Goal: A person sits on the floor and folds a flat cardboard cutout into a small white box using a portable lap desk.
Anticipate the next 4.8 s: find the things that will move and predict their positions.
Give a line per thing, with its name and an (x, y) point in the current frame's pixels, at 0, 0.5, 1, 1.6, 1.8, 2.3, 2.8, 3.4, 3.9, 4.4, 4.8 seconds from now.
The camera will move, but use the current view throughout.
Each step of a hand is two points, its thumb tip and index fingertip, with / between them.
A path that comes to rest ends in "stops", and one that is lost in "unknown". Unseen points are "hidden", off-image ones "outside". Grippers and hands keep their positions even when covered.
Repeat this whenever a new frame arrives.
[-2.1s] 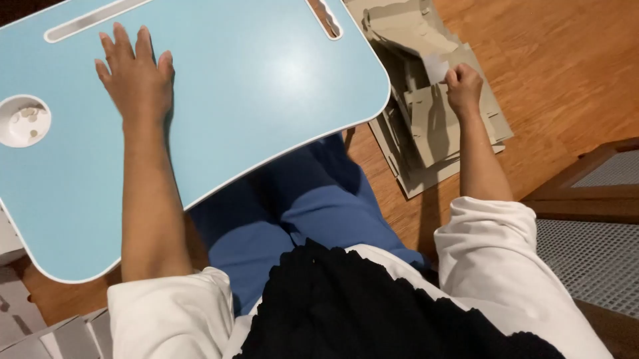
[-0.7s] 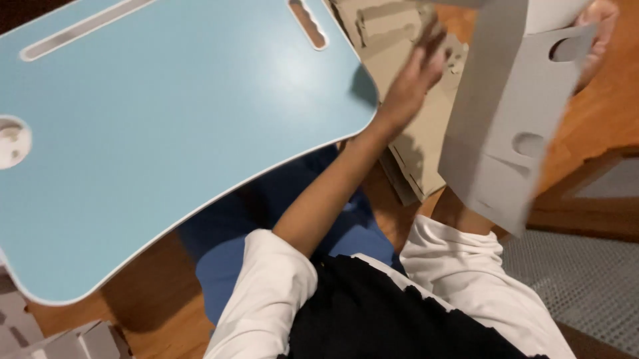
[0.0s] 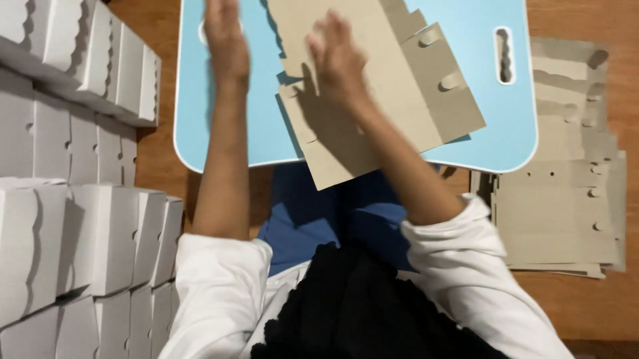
white and tan cardboard box cutout: (371, 70) (355, 64) (355, 58) (360, 42) (353, 43) (348, 53) (350, 85) (356, 77) (345, 69) (348, 57) (350, 56)
left hand: outside (352, 52)/(355, 20) (354, 54)/(361, 23) (316, 139)/(326, 127) (313, 109)/(321, 100) (351, 157)/(362, 120) (295, 166)/(312, 149) (329, 83)/(349, 59) (363, 119)/(368, 93) (363, 79)/(365, 65) (348, 44)/(349, 12)
right hand: (315, 37)/(316, 25) (367, 33)/(374, 10) (370, 170)/(356, 128) (391, 132)/(376, 126) (412, 103)/(402, 102) (399, 122)/(387, 105) (422, 164)/(401, 148) (434, 65)/(437, 69) (383, 8)/outside (356, 14)/(357, 13) (350, 23)/(350, 20)

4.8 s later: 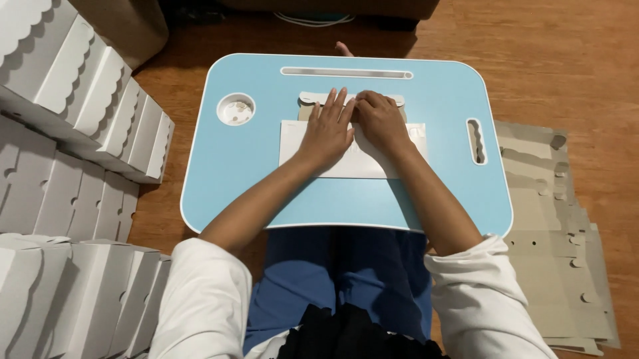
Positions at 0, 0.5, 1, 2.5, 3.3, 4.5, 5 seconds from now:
white and tan cardboard box cutout: (353, 138) (354, 131) (353, 129) (354, 135) (356, 111) (372, 118) (353, 144)
left hand: (352, 129)/(353, 105) (353, 109)/(348, 86) (340, 103)/(328, 78) (299, 127)/(292, 121) (321, 172)/(342, 129) (314, 158)/(292, 140) (313, 203)/(319, 190)
right hand: (354, 111)/(355, 108) (352, 98)/(352, 81) (358, 101)/(367, 77) (427, 135)/(431, 129) (408, 145)/(415, 121) (416, 209)/(412, 204) (418, 225)/(438, 203)

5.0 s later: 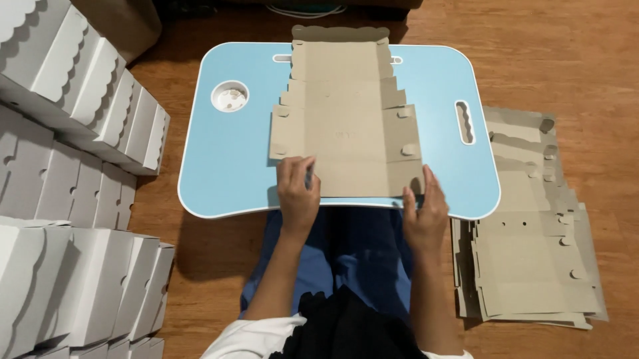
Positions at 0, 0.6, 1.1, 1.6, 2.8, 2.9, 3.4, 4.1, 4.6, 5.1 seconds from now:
white and tan cardboard box cutout: (344, 115) (343, 119) (350, 129) (349, 129) (347, 134) (347, 137) (338, 140) stops
left hand: (308, 173)/(313, 159) (350, 231)/(357, 182) (364, 251)/(375, 198) (331, 210)/(320, 169) (371, 213)/(354, 175) (371, 216)/(355, 176) (297, 158)/(264, 142) (364, 167)/(342, 140) (363, 165)/(344, 137) (326, 84)/(298, 75)
right hand: (408, 190)/(426, 168) (358, 206)/(357, 184) (411, 175)/(428, 149) (358, 191)/(361, 171) (396, 136)/(411, 114) (377, 139)/(393, 113) (354, 157)/(365, 136) (400, 111)/(412, 91) (347, 109)/(361, 90) (346, 110)/(360, 92)

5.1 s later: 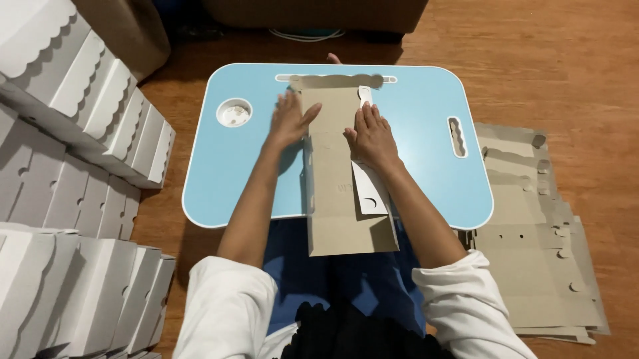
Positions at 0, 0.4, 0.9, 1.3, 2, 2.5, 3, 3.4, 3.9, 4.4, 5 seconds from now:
white and tan cardboard box cutout: (339, 160) (348, 162) (346, 162) (343, 163) (340, 165) (340, 166) (344, 161) (355, 155) (367, 161) (363, 161) (366, 171)
left hand: (325, 103)/(299, 95) (358, 129)/(330, 102) (325, 103)/(317, 90) (325, 94)/(309, 82) (333, 97)/(319, 80) (333, 99)/(325, 81) (294, 91)/(289, 63) (294, 89)/(294, 65) (355, 162)/(366, 136) (331, 289)/(339, 228) (321, 240)/(327, 222)
right hand: (345, 127)/(358, 110) (378, 100)/(380, 90) (364, 88)/(370, 73) (348, 98)/(357, 85) (339, 97)/(355, 82) (339, 97)/(355, 82) (378, 83)/(377, 72) (413, 149)/(412, 125) (350, 265)/(348, 219) (364, 242)/(347, 217) (397, 238)/(398, 239)

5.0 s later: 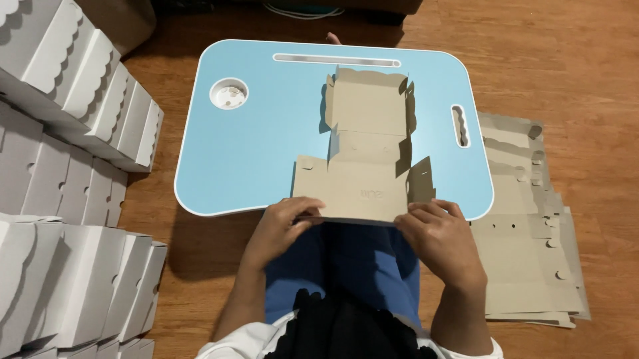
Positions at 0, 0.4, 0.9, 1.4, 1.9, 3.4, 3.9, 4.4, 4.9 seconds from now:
white and tan cardboard box cutout: (367, 155) (377, 150) (375, 146) (370, 147) (368, 154) (351, 153) stops
left hand: (320, 225)/(326, 206) (311, 206)/(302, 177) (304, 196)/(292, 177) (343, 225)/(341, 183) (361, 248)/(370, 212) (311, 211)/(303, 206) (305, 202)/(304, 201) (316, 210)/(317, 194) (403, 230)/(384, 224)
right hand: (397, 223)/(397, 224) (405, 222)/(400, 221) (392, 222)/(386, 222) (386, 219)/(384, 207) (370, 238)/(370, 220) (392, 222)/(391, 220) (389, 219)/(391, 217) (392, 216)/(389, 202) (420, 209)/(418, 184)

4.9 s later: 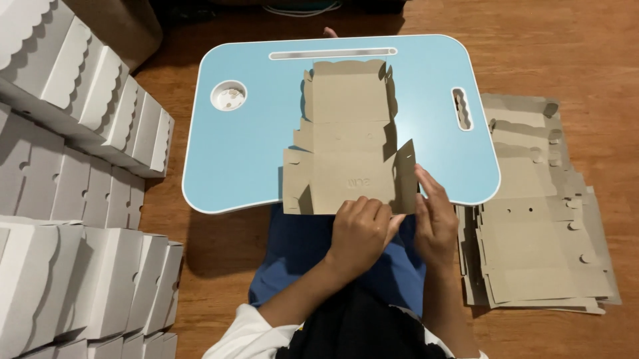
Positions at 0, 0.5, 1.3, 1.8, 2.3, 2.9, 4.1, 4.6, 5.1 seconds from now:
white and tan cardboard box cutout: (349, 143) (341, 162) (324, 171) (319, 161) (330, 140) (330, 142) (332, 132) stops
left hand: (403, 218)/(384, 214) (400, 234)/(380, 217) (385, 219)/(377, 222) (374, 207)/(369, 213) (357, 195)/(359, 191) (362, 193)/(360, 193) (362, 183)/(361, 179) (362, 182)/(360, 176) (361, 181)/(359, 174)
right hand: (418, 196)/(414, 171) (390, 205)/(402, 179) (398, 204)/(400, 200) (389, 207)/(396, 196) (373, 206)/(387, 185) (372, 202)/(389, 177) (374, 189)/(390, 172) stops

